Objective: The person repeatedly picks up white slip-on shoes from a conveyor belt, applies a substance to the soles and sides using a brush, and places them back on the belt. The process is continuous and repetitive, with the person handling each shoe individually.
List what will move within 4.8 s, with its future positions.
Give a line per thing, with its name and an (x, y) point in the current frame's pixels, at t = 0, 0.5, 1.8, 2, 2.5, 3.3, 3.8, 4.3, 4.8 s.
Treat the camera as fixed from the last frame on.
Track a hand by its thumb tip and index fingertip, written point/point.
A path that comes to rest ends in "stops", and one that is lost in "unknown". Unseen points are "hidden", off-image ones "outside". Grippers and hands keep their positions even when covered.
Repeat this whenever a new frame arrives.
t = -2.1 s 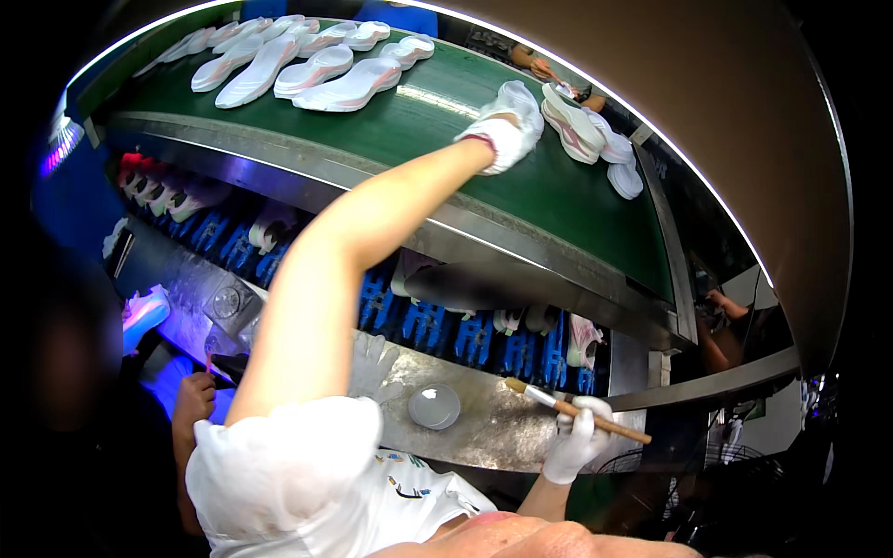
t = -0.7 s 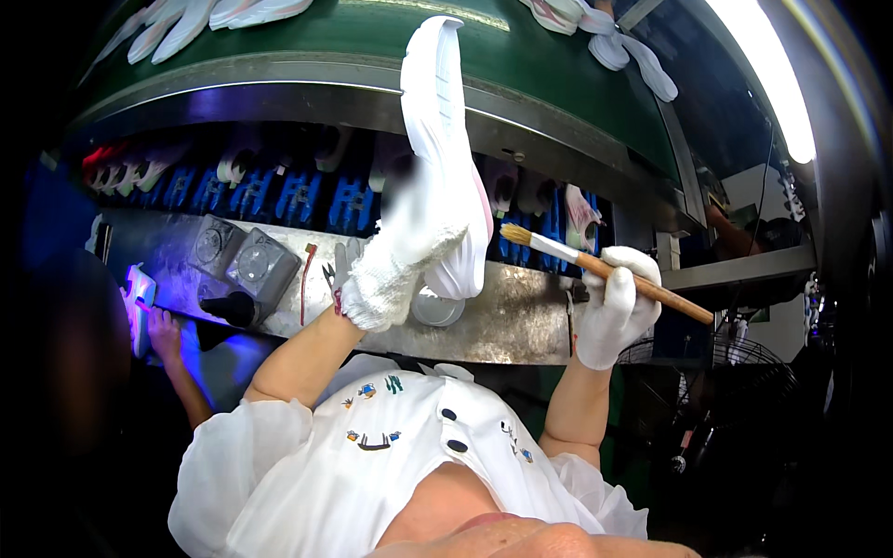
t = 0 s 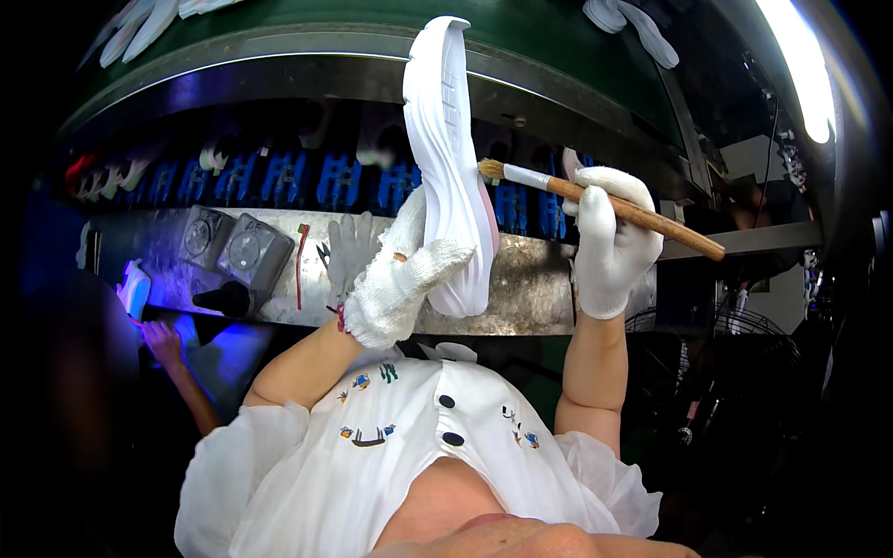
wooden-handled brush: (597, 204) (589, 262) (557, 247) (614, 276) (626, 326) (630, 299) (645, 269) (635, 280) (632, 260)
white sole with pink accent: (449, 170) (418, 148) outside stops
white sole with pink accent: (604, 14) (604, 14) (604, 14) (604, 14) outside (560, 55) (475, 129) (413, 15) (474, 144)
left hand: (465, 242)/(450, 183) (411, 192)/(422, 161) outside (560, 18)/(544, 4) (601, 6)/outside (486, 25)/(563, 56) (435, 176)/(438, 134) (314, 14)/(423, 4) (453, 167)/(487, 150)
right hand: (578, 188)/(579, 173) (552, 244)/(558, 231) (520, 262)/(538, 248) (592, 285)/(608, 263) (614, 332)/(625, 319) (629, 305)/(632, 275) (658, 281)/(654, 257) (645, 291)/(642, 266) (643, 261)/(639, 242)

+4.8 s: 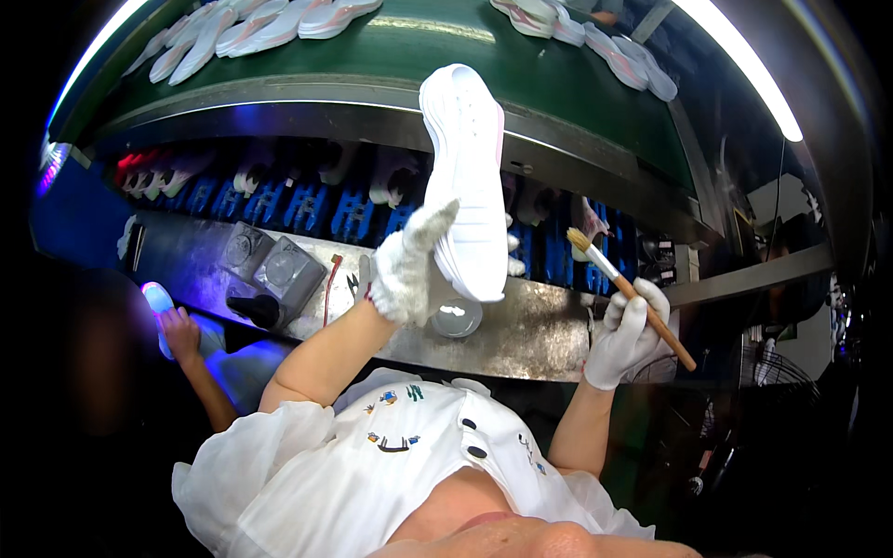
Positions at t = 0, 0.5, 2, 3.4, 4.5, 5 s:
wooden-handled brush: (631, 296) (603, 268) (620, 293) (524, 310) (498, 339) (546, 319)
white sole with pink accent: (467, 181) (482, 234) (416, 45) hidden hidden hidden
cream sole with pink accent: (527, 13) (527, 13) (527, 13) (392, 58) (369, 92) (406, 136)
left hand: (451, 201)/(490, 191) (484, 309)/(489, 267) (360, 26)/(452, 40) (406, 76)/(376, 50) (347, 37)/(375, 35) (369, 144)/(405, 123)
right hand: (640, 296)/(638, 279) (591, 264)/(599, 244) (627, 293)/(625, 277) (502, 303)/(506, 293) (481, 332)/(483, 324) (536, 311)/(537, 304)

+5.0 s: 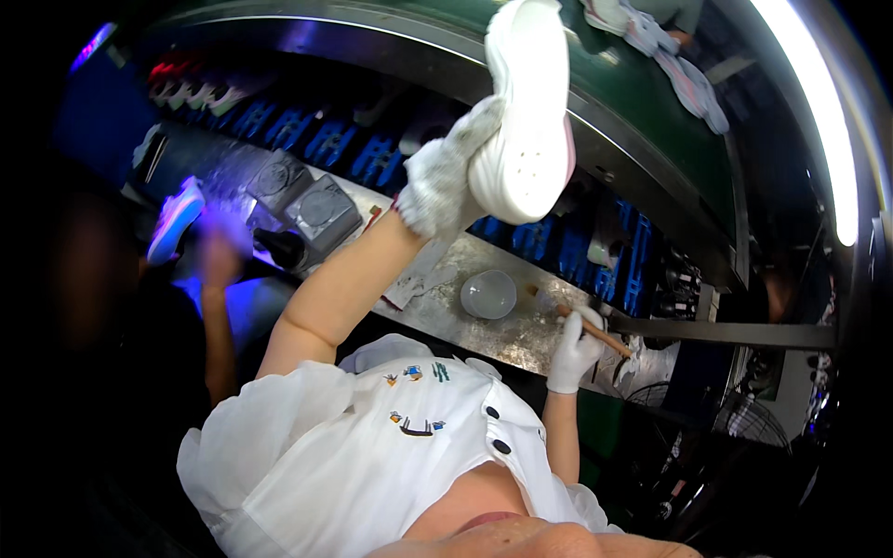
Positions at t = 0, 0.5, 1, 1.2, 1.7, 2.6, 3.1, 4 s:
wooden-handled brush: (580, 322) (635, 306) (644, 264) (630, 280) (641, 335) (634, 312) (628, 322) (614, 310)
cream sole with pink accent: (526, 112) (532, 190) (525, 204) (519, 196) (508, 181) (535, 19) outside outside
cream sole with pink accent: hidden hidden hidden hidden hidden outside outside (534, 5)
left hand: (492, 107)/(520, 97) (530, 246)/(533, 186) (523, 253)/(520, 200) (521, 239)/(518, 196) (489, 192)/(508, 170) outside/(566, 27) (594, 20)/(566, 3) (594, 87)/(583, 49)
right hand: (573, 312)/(575, 305) (628, 296)/(633, 280) (628, 249)/(638, 236) (603, 259)/(615, 250) (622, 316)/(631, 300) (622, 314)/(637, 294) (621, 322)/(631, 305) (603, 310)/(614, 291)

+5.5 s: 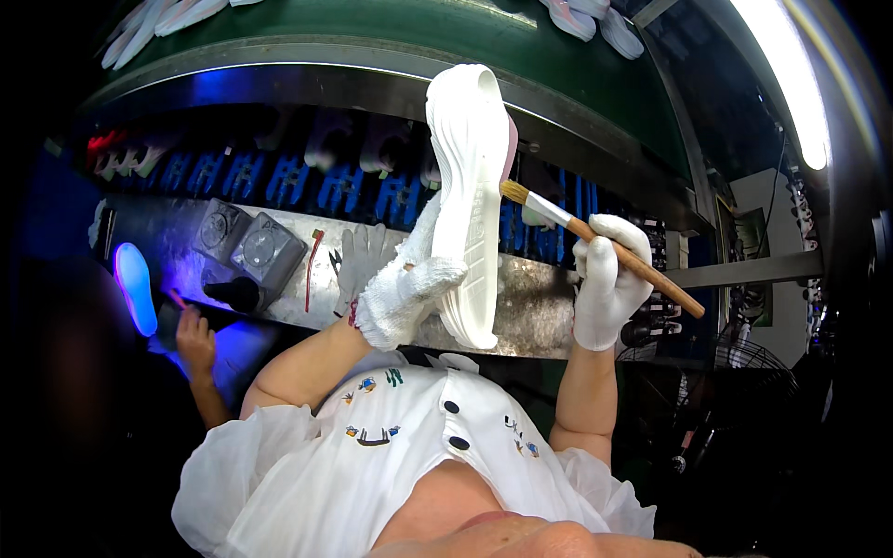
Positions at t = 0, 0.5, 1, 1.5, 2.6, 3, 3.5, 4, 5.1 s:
wooden-handled brush: (601, 244) (619, 214) (619, 204) (615, 275) (602, 296) (596, 319) (584, 299) (580, 305) (595, 233)
cream sole with pink accent: (470, 206) (474, 231) (467, 241) (423, 221) outside outside outside outside hidden
white sole with pink accent: hidden hidden hidden hidden hidden outside outside (406, 4) (461, 206)
left hand: (454, 263)/(461, 200) (462, 302)/(464, 227) (433, 282)/(467, 238) (333, 220)/(458, 223) outside outside outside (402, 34)/(389, 20) (456, 258)/(465, 218)
right hand: (587, 239)/(594, 219) (591, 201)/(591, 186) (597, 188)/(593, 172) (620, 273)/(613, 252) (600, 295)/(601, 285) (597, 314)/(593, 307) (583, 293)/(579, 285) (585, 298)/(583, 288) (575, 221)/(579, 203)

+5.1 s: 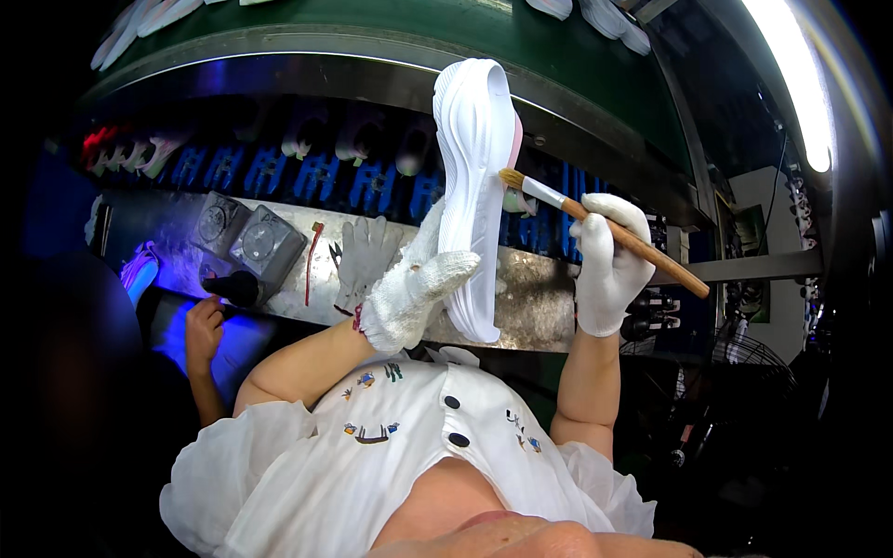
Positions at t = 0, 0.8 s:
wooden-handled brush: (604, 229) (638, 165)
white sole with pink accent: (474, 199) (484, 232)
left hand: (463, 252)/(470, 211) (472, 297)/(469, 236)
right hand: (584, 216)/(588, 198) (606, 148)/(605, 136)

